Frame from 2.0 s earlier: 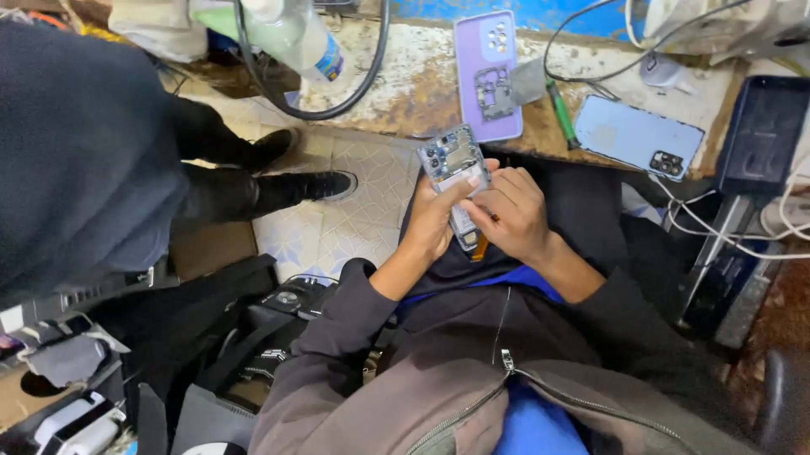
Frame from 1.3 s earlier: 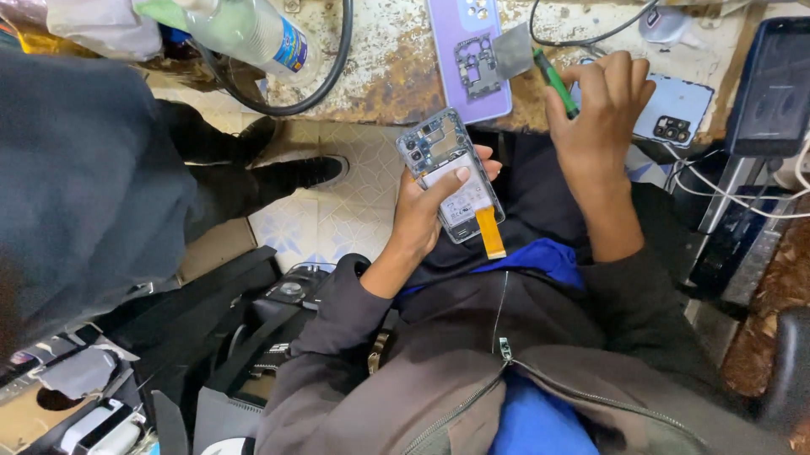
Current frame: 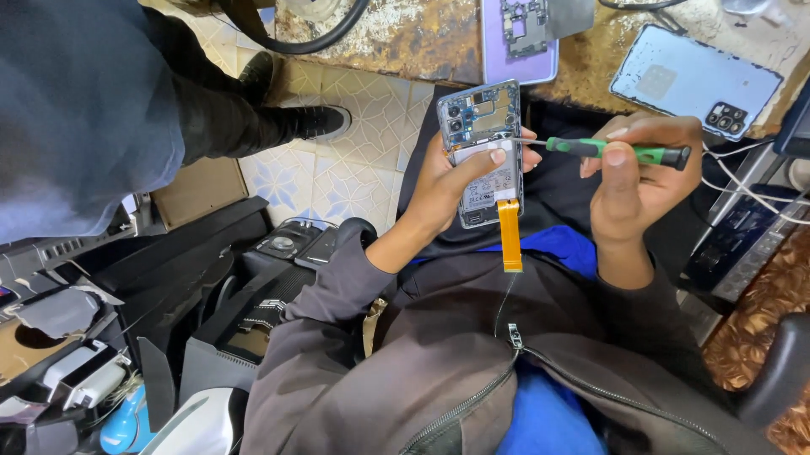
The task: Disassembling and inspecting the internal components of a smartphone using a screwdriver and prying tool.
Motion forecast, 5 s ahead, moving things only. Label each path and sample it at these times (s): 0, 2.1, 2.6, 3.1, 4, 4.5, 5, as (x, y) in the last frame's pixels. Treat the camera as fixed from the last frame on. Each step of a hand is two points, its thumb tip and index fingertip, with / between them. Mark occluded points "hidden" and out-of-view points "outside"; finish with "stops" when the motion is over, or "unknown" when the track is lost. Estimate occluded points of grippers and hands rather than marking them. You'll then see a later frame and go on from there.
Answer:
opened smartphone with orange flex cable: (483, 154) (465, 141) (464, 143) (459, 144) (469, 154) (471, 157) (475, 160)
metal tweezers: hidden hidden hidden hidden (585, 144) (583, 146) (565, 130)
left hand: (504, 154)/(525, 134) (479, 135)/(481, 107) (478, 137)/(479, 107) (472, 134)/(486, 110) (483, 146)/(508, 126) (486, 152)/(509, 129) (488, 156)/(508, 129)

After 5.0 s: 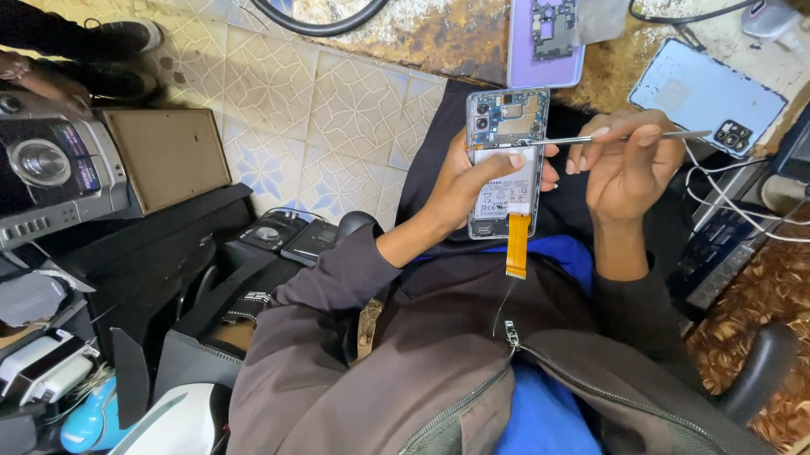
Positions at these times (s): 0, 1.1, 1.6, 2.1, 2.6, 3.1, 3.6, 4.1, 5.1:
metal tweezers: (597, 139) (609, 171) (598, 177) (574, 196) (539, 212) (536, 208) (529, 200) (570, 197) (543, 202)
left hand: (521, 160)/(540, 133) (519, 164)/(537, 125) (521, 172)/(529, 142) (509, 172)/(530, 134) (514, 169)/(534, 125) (517, 169)/(531, 127) (507, 168)/(528, 129) (512, 161)/(533, 124) (515, 153)/(541, 135)
right hand: (646, 130)/(600, 138) (584, 179)/(579, 156) (580, 178)/(570, 165) (548, 191)/(538, 177) (526, 210)/(515, 198) (529, 202)/(515, 198) (523, 198)/(504, 187) (567, 204)/(541, 181) (536, 206)/(514, 186)

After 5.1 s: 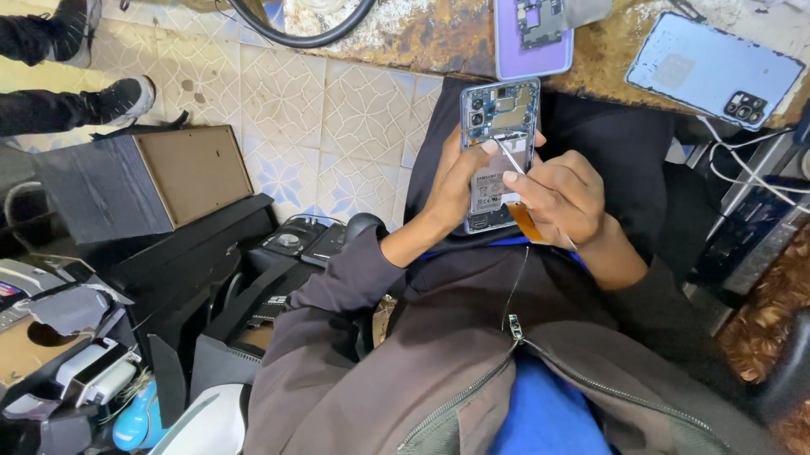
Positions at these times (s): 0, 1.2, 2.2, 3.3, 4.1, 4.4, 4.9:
opened smartphone with orange flex cable: (497, 155) (506, 160) (515, 170) (506, 170) (509, 168) (500, 163) (501, 162)
metal tweezers: (535, 192) (605, 154) (580, 116) (567, 126) (601, 121) (608, 174) (613, 161)
left hand: (502, 145)/(527, 124) (505, 142)/(528, 144) (517, 152)/(535, 143) (509, 151)/(528, 118) (504, 140)/(524, 137) (495, 130)/(536, 146) (496, 130)/(535, 141)
right hand: (528, 196)/(506, 177) (571, 174)/(569, 133) (524, 150)/(550, 123) (519, 150)/(537, 105) (563, 169)/(567, 107) (587, 172)/(594, 145) (593, 154)/(575, 140)

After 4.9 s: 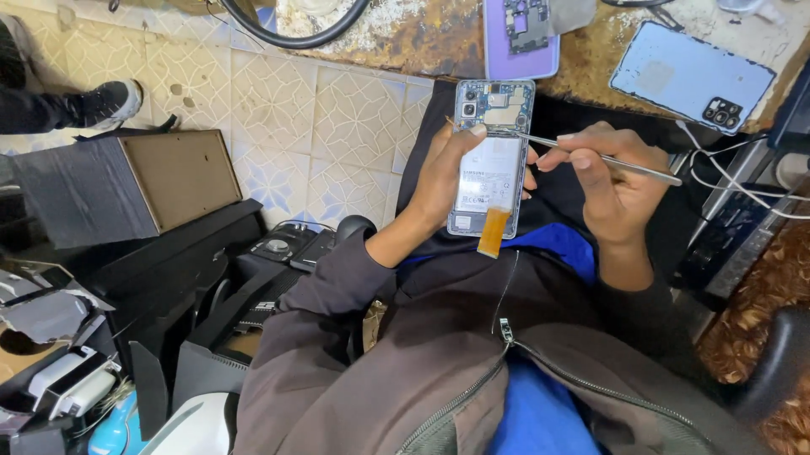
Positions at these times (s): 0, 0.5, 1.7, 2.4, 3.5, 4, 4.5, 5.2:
metal tweezers: (597, 158) (592, 162) (584, 174) (573, 174) (568, 173) (554, 173) stops
left hand: (485, 128)/(522, 140) (482, 131)/(497, 121) (488, 137)/(506, 116) (486, 137)/(502, 117) (470, 124)/(505, 108) (455, 123)/(503, 105) (457, 124)/(502, 109) (458, 130)/(495, 104)
right hand: (579, 151)/(561, 139) (573, 155)/(554, 144) (571, 170)/(549, 159) (559, 168)/(537, 162) (558, 163)/(541, 159) (544, 165)/(527, 157) (532, 173)/(514, 163) (536, 169)/(520, 164)

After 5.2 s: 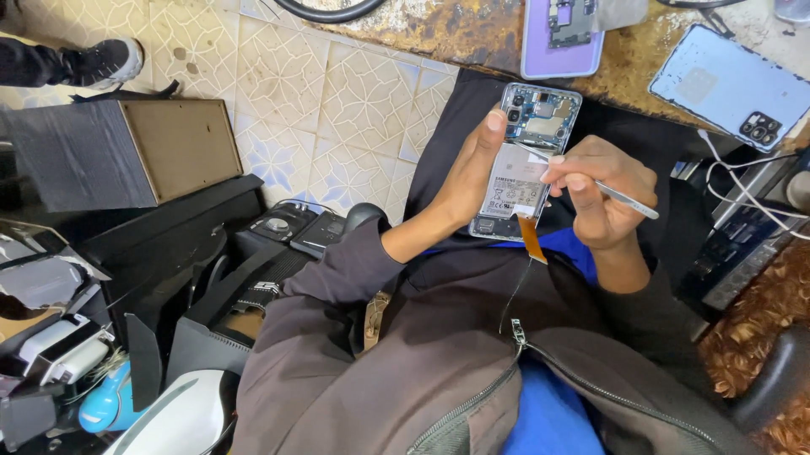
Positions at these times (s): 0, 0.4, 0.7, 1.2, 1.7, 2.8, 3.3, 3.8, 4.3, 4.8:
metal tweezers: (585, 178) (579, 178) (596, 174) (609, 179) (616, 169) (612, 170) (614, 162) (619, 148) (660, 159) (601, 114)
left hand: (491, 122)/(529, 97) (495, 120)/(529, 93) (503, 121)/(538, 90) (511, 125)/(541, 91) (524, 141)/(548, 100) (520, 149)/(545, 119) (520, 149)/(545, 113) (525, 143)/(549, 117) (538, 134)/(558, 119) (543, 139)/(560, 125)
right hand: (574, 171)/(554, 164) (563, 177)/(546, 164) (579, 173)/(553, 163) (591, 172)/(569, 166) (606, 159)/(580, 157) (606, 164)/(584, 154) (614, 158)/(589, 150) (619, 142)/(591, 141) (656, 152)/(622, 134) (555, 140)/(580, 98)

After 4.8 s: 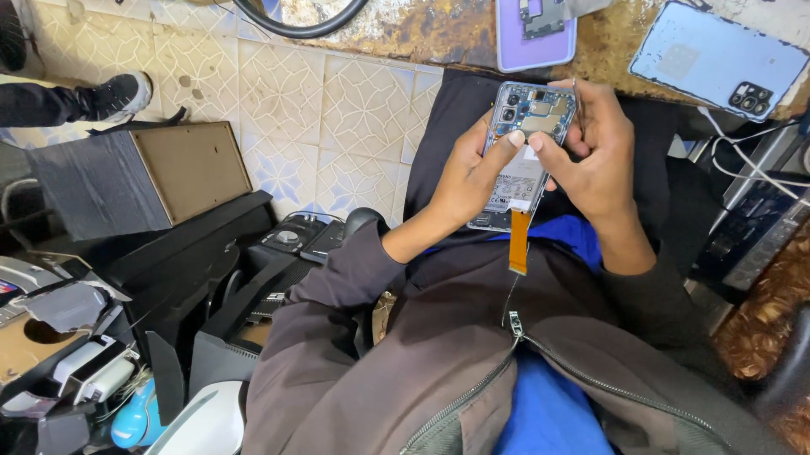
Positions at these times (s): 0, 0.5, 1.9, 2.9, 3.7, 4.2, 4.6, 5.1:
metal tweezers: (576, 101) (584, 107) (623, 166) (616, 179) (614, 168) (610, 179) (612, 179) (600, 179)
left hand: (518, 131)/(537, 116) (514, 132)/(531, 124) (507, 130)/(523, 124) (510, 134)/(526, 124) (518, 137)/(534, 124) (511, 133)/(530, 121) (518, 141)/(535, 127) (511, 137)/(526, 129)
right hand: (533, 132)/(554, 88) (533, 126)/(548, 113) (621, 160)/(588, 148) (616, 179)/(583, 159) (610, 159)/(575, 157) (612, 185)/(577, 161) (608, 175)/(575, 163) (607, 190)/(569, 165)

